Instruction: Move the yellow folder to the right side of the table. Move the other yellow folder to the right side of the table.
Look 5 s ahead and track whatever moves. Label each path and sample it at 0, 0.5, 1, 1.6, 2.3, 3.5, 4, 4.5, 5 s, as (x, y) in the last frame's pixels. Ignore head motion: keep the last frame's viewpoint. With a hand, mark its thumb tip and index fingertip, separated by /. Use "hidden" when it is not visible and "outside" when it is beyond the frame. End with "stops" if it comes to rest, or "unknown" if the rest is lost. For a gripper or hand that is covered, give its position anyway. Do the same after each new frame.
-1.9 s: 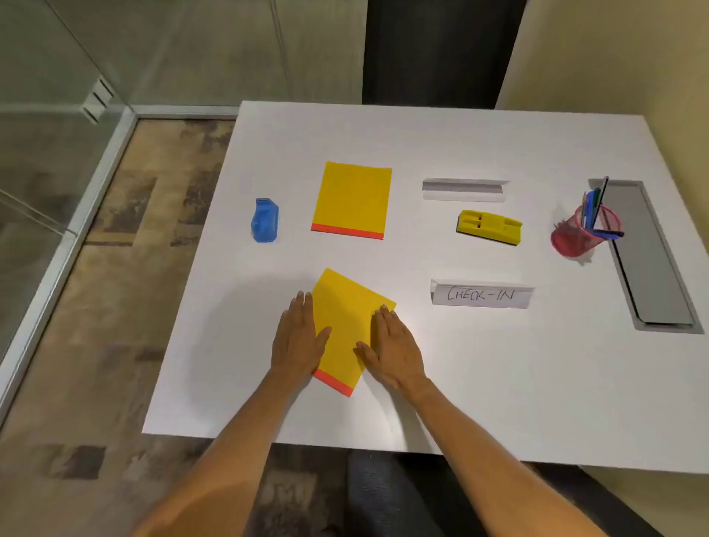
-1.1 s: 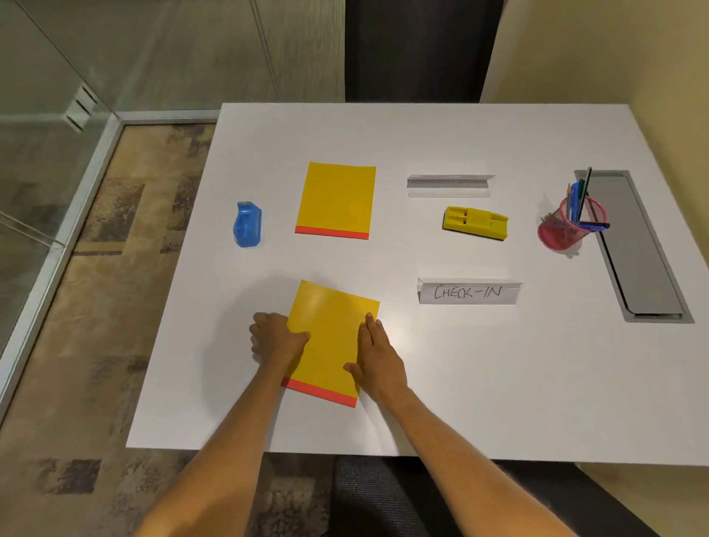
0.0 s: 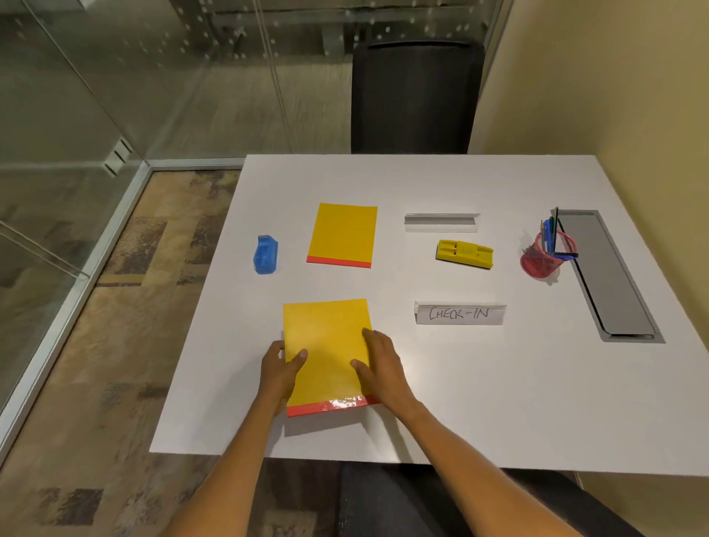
yellow folder with red edge: (329, 355) (369, 337) (476, 320) (643, 327) (642, 372) (653, 369) (676, 369) stops
left hand: (305, 353)/(295, 346) (324, 353)/(328, 339) (456, 335)/(459, 321) (652, 342)/(672, 323) (653, 381)/(668, 372) (672, 344)/(640, 316) (603, 341)/(573, 305) (458, 310)/(427, 251) (360, 323)/(321, 265)
right hand: (355, 361)/(370, 329) (406, 359)/(419, 330) (558, 349)/(567, 320) outside outside outside (656, 338)/(678, 312) (494, 315)/(537, 274) (395, 335)/(435, 282)

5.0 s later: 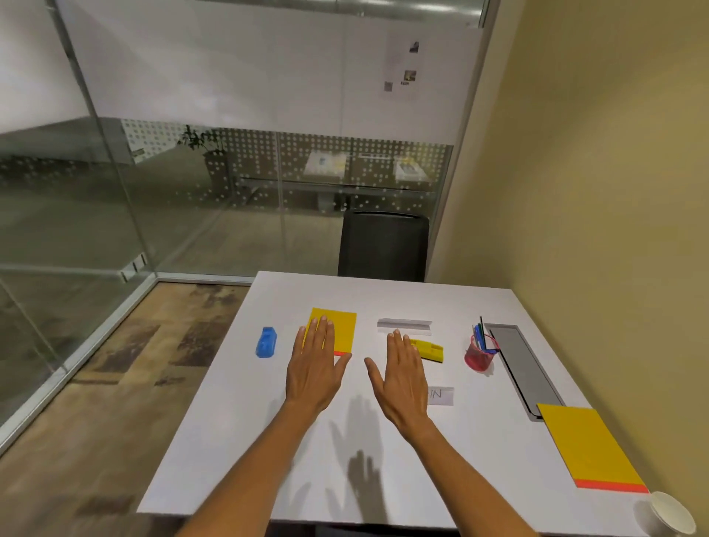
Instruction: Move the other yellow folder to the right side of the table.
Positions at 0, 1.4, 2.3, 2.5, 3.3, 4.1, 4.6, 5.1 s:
yellow folder with red edge: (336, 330) (336, 330) (329, 337) (332, 337) (365, 348) (479, 381) (556, 399) (579, 428)
left hand: (348, 353)/(326, 323) (312, 323)/(304, 320) (317, 327)/(308, 327) (318, 326)/(312, 323) (347, 340)/(336, 334) (450, 373)/(453, 375) (535, 396)/(544, 395) (562, 419)/(574, 412)
right hand: (369, 359)/(392, 334) (325, 337)/(341, 330) (327, 349)/(338, 345) (335, 345)/(344, 342) (393, 341)/(399, 327) (522, 378)/(525, 359) (620, 400)/(615, 387) (632, 429)/(624, 420)

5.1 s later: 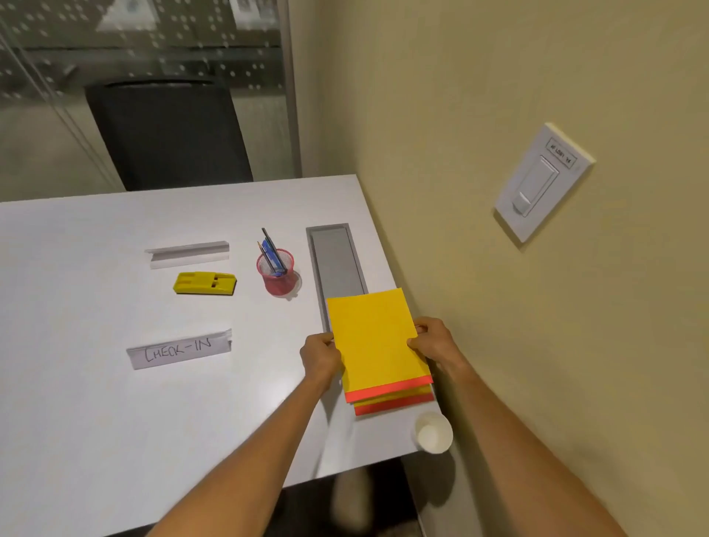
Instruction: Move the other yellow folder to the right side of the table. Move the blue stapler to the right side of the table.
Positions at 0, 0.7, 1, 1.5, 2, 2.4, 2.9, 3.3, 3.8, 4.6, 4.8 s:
yellow folder with red edge: (377, 343) (384, 360) (383, 364) (382, 364) (382, 364) (383, 364) (380, 364) (398, 350) stops
left hand: (328, 354)/(345, 341) (345, 367)/(355, 360) (347, 364)/(356, 365) (342, 374)/(350, 367) (343, 380)/(350, 371) (346, 383)/(346, 373) (342, 344)/(342, 336) (285, 331)/(275, 311) (108, 339)/(105, 311) outside outside
right hand: (411, 346)/(410, 333) (415, 353)/(417, 351) (413, 357)/(418, 354) (410, 356)/(415, 351) (405, 357)/(416, 341) (403, 356)/(411, 348) (382, 336)/(400, 318) (320, 320)/(340, 298) (146, 332)/(183, 300) outside outside

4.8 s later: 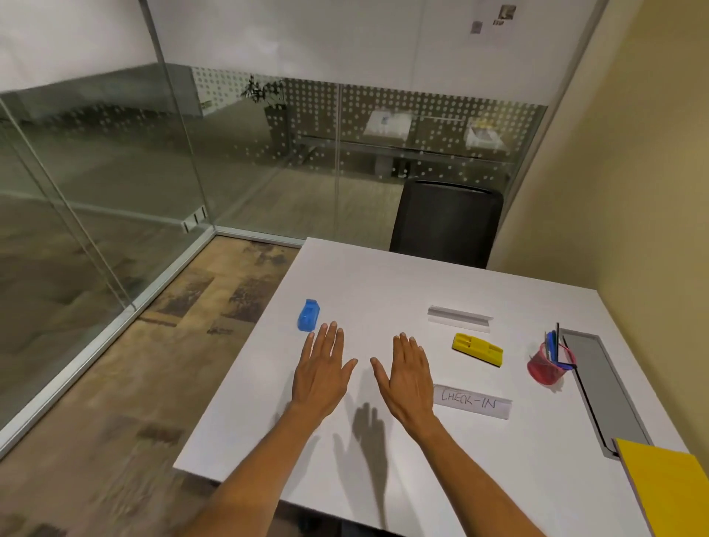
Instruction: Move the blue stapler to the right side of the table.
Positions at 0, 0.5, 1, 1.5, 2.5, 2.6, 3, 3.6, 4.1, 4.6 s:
blue stapler: (308, 316) (308, 316) (308, 316) (309, 313) (373, 342) (394, 350) (459, 368) (596, 400) (678, 432) (671, 421)
left hand: (357, 359)/(337, 328) (303, 338)/(293, 326) (294, 346)/(284, 331) (293, 337)/(285, 333) (365, 349)/(347, 340) (385, 354)/(363, 345) (449, 377)/(419, 354) (553, 405)/(515, 385) (627, 443)/(581, 421) (620, 470)/(579, 451)
right hand: (376, 359)/(399, 337) (317, 329)/(337, 314) (299, 325)/(317, 319) (296, 314)/(314, 315) (375, 351)/(387, 343) (395, 360)/(406, 351) (463, 381)/(472, 367) (604, 413)/(608, 398) (696, 445)/(688, 425) (687, 435)/(674, 410)

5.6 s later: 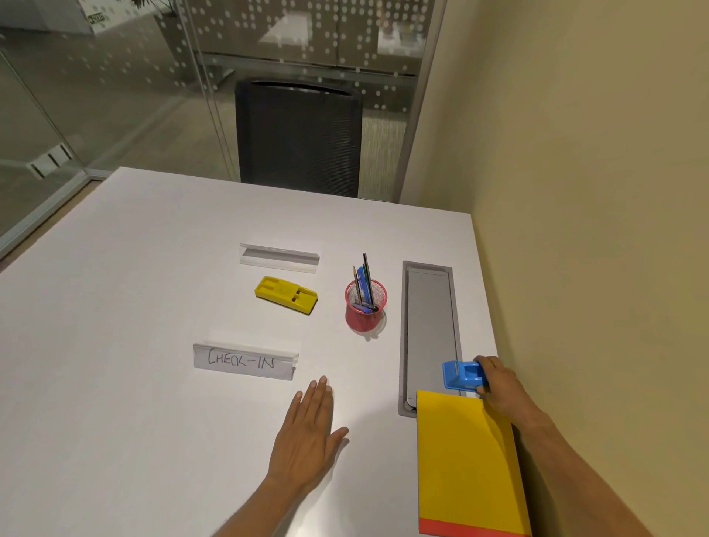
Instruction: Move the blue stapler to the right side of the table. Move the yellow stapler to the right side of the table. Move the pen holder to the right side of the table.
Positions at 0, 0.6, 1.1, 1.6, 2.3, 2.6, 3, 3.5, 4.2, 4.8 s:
yellow stapler: (286, 295) (286, 295) (286, 295) (279, 291) (263, 281) (296, 284) (424, 295) (459, 329) (456, 335) (466, 338)
left hand: (342, 426)/(323, 398) (332, 425)/(316, 390) (321, 433)/(308, 399) (324, 434)/(312, 391) stops
right hand: (481, 390)/(476, 361) (438, 355)/(440, 320) (299, 319)/(309, 293) (283, 304)/(294, 279) (278, 293)/(275, 269) (310, 301)/(305, 272) (433, 314)/(430, 286) (467, 348)/(465, 320) (463, 356)/(462, 322) (355, 312)/(388, 273)

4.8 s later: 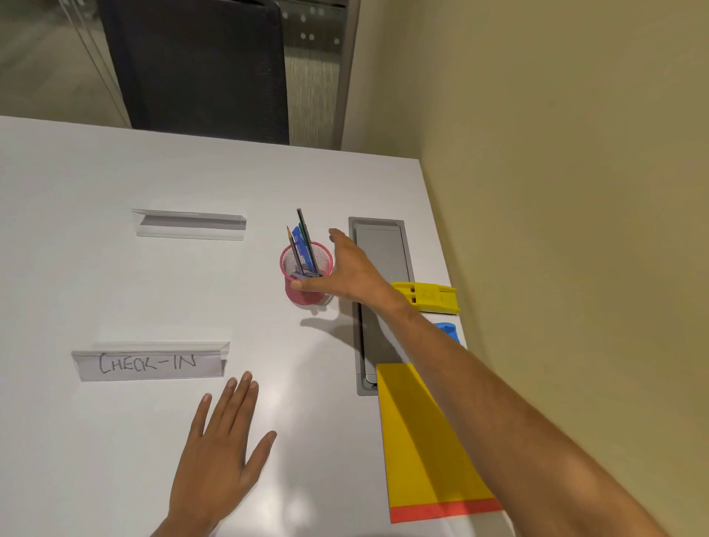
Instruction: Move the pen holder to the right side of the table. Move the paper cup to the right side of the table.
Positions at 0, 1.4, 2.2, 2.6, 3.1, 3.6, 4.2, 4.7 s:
red mesh pen holder: (307, 272) (427, 254) stops
left hand: (266, 436)/(249, 387) (265, 436)/(251, 388) (265, 435)/(250, 387) (285, 438)/(256, 395) (340, 520)/(302, 433) outside/(251, 462) outside outside
right hand: (293, 284)/(331, 231) (412, 251)/(444, 231) (419, 265)/(455, 231) (431, 380)/(471, 335) outside/(510, 505) outside/(474, 523) outside unknown

